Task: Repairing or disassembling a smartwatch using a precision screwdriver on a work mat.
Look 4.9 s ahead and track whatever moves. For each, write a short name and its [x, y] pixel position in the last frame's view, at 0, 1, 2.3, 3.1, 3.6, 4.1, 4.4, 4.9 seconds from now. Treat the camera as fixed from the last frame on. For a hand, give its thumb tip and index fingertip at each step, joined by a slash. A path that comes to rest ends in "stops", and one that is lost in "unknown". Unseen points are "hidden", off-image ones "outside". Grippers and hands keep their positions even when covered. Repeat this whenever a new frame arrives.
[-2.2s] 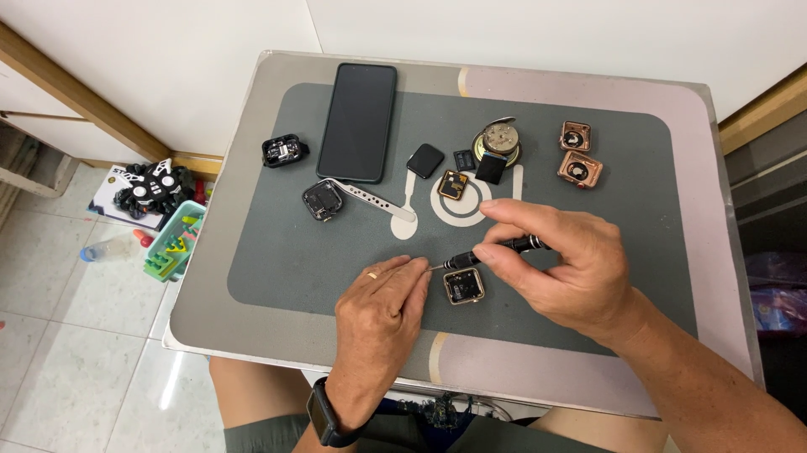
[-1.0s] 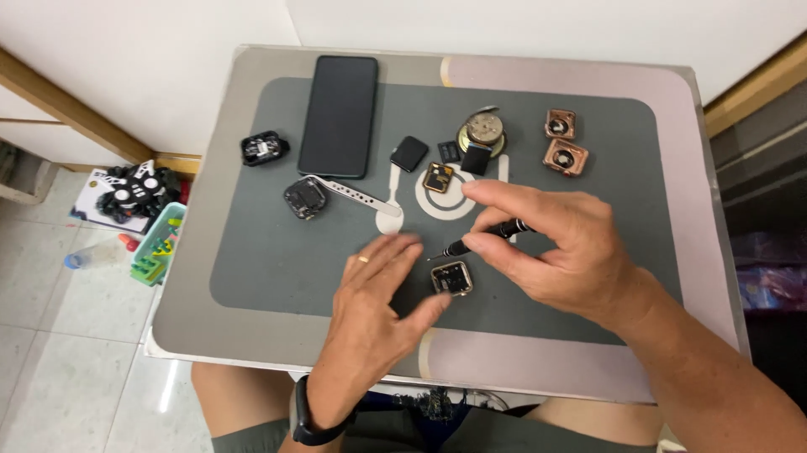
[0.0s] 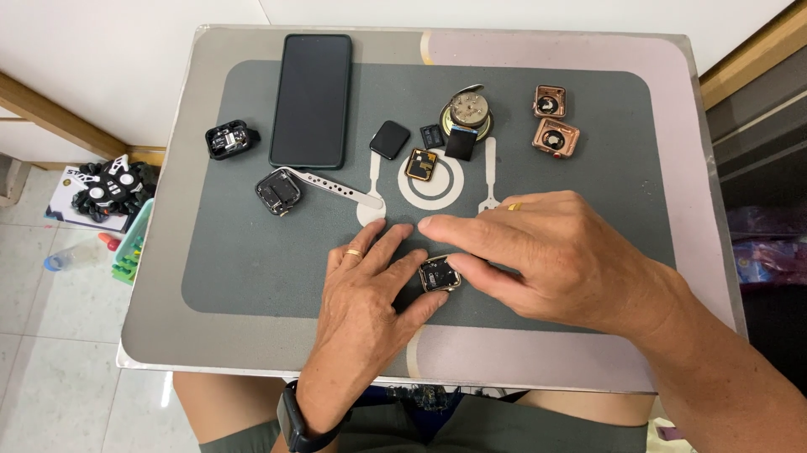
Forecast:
black precision screwdriver: [493, 256] [496, 265] [488, 246] [493, 249] [475, 274] [472, 265] stops
left hand: [443, 295]/[424, 254] [444, 294]/[425, 255] [426, 276]/[420, 261] [417, 275]/[418, 257] [411, 268]/[410, 259] [443, 294]/[426, 249] [429, 283]/[421, 260] [421, 278]/[421, 267]
right hand: [451, 247]/[430, 227] [447, 248]/[427, 229] [447, 251]/[453, 206] [449, 256]/[458, 205] [444, 269]/[432, 237] [453, 257]/[433, 222] [447, 262]/[432, 224] [450, 268]/[440, 224]

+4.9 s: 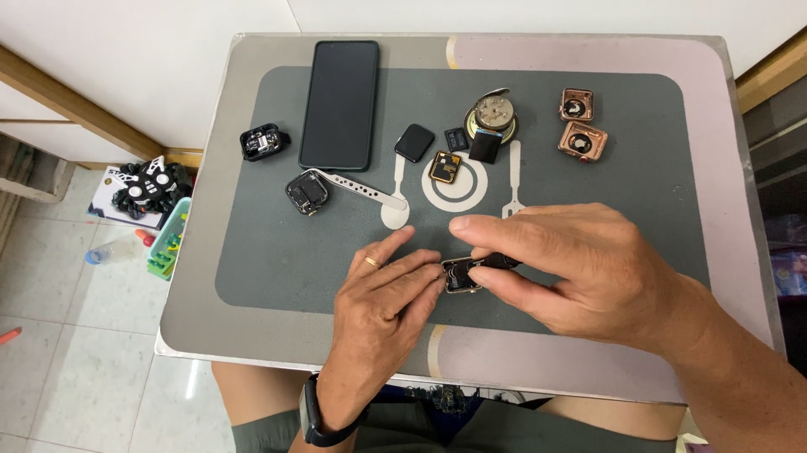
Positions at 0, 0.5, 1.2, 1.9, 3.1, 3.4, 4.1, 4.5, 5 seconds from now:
black precision screwdriver: [497, 262] [514, 257] [518, 261] [514, 259] hidden hidden hidden hidden hidden
left hand: [443, 279]/[444, 268] [440, 279]/[441, 266] [436, 287]/[445, 269] [433, 284]/[441, 271] [464, 293]/[449, 252] stops
right hand: [474, 270]/[466, 226] [482, 266]/[485, 219] [488, 265]/[500, 211] [486, 265]/[491, 207] [484, 255]/[458, 228] [480, 256]/[454, 226] [474, 261]/[449, 231] [460, 271]/[437, 243] [485, 254]/[429, 242]

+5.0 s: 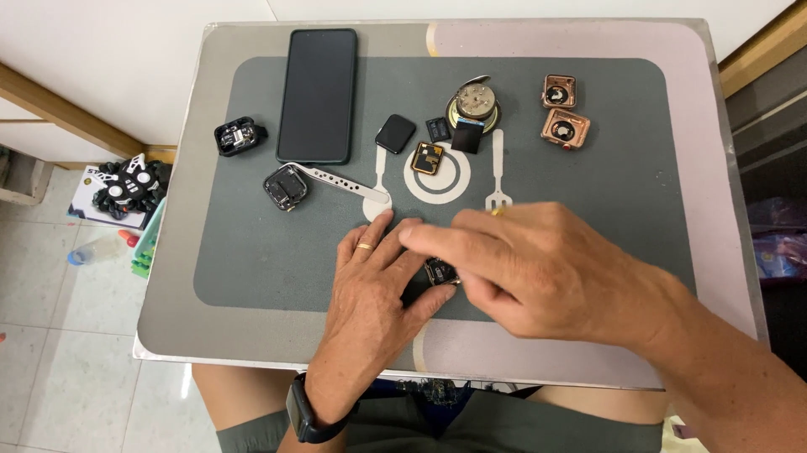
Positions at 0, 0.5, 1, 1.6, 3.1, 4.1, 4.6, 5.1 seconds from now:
left hand: [451, 285]/[434, 242] [450, 286]/[438, 246] [453, 288]/[433, 248] [441, 347]/[434, 312] [453, 291]/[436, 252] [453, 293]/[438, 250] [451, 292]/[441, 248] [454, 293]/[437, 255]
right hand: [468, 244]/[410, 234] [449, 247]/[419, 221] [449, 244]/[429, 213] [477, 248]/[424, 231] [459, 246]/[427, 225] [462, 240]/[426, 226] [465, 253]/[422, 239] [464, 241]/[426, 223]

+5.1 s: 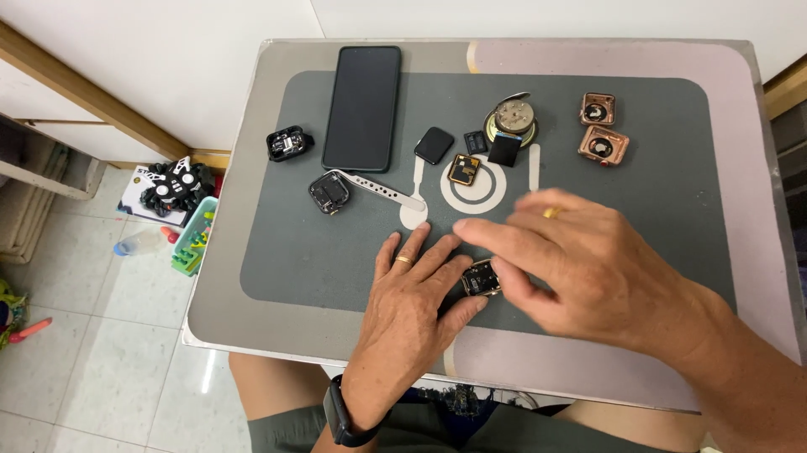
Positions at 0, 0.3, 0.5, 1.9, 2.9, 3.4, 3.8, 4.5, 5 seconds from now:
right hand: [499, 247]/[465, 227] [506, 252]/[490, 237] [512, 258]/[483, 233] [502, 263]/[467, 246] [502, 269]/[465, 244] [495, 256]/[474, 241] [512, 255]/[467, 241] [504, 244]/[483, 247] [498, 251]/[460, 246]

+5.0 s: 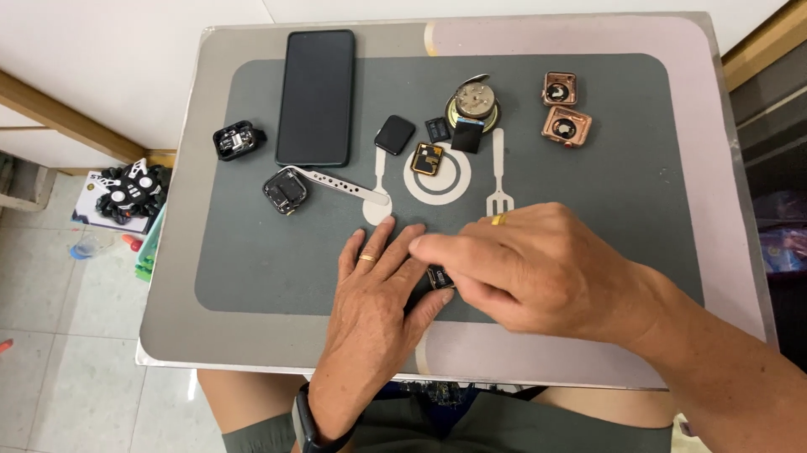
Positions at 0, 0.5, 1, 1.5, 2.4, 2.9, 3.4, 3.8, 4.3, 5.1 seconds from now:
right hand: [463, 246]/[420, 245] [470, 250]/[417, 252] [452, 260]/[416, 263] [458, 249]/[413, 246] [460, 281]/[432, 232] [476, 242]/[454, 255] [464, 251]/[418, 245] [478, 242]/[449, 240] [477, 254]/[472, 264] [460, 250]/[479, 266]

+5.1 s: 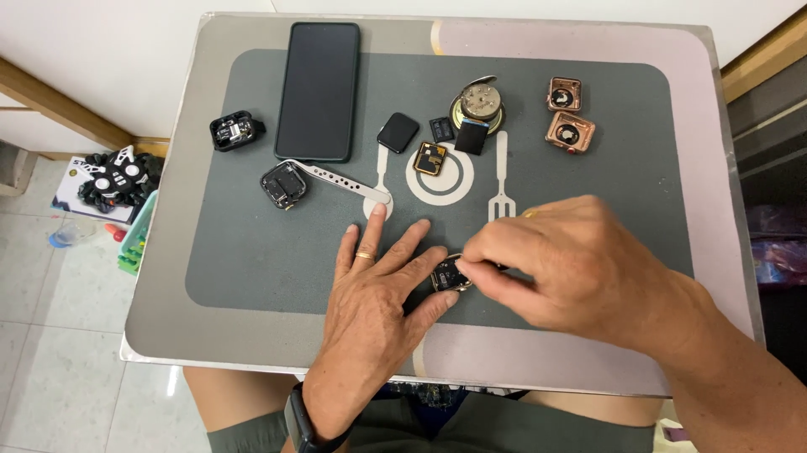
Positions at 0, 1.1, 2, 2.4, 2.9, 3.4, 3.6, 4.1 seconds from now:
right hand: [463, 253]/[482, 270] [484, 259]/[434, 249] [477, 253]/[437, 234] [479, 259]/[424, 252] [460, 257]/[438, 245] [470, 268]/[431, 251] [474, 257]/[439, 236] [478, 277]/[430, 253]

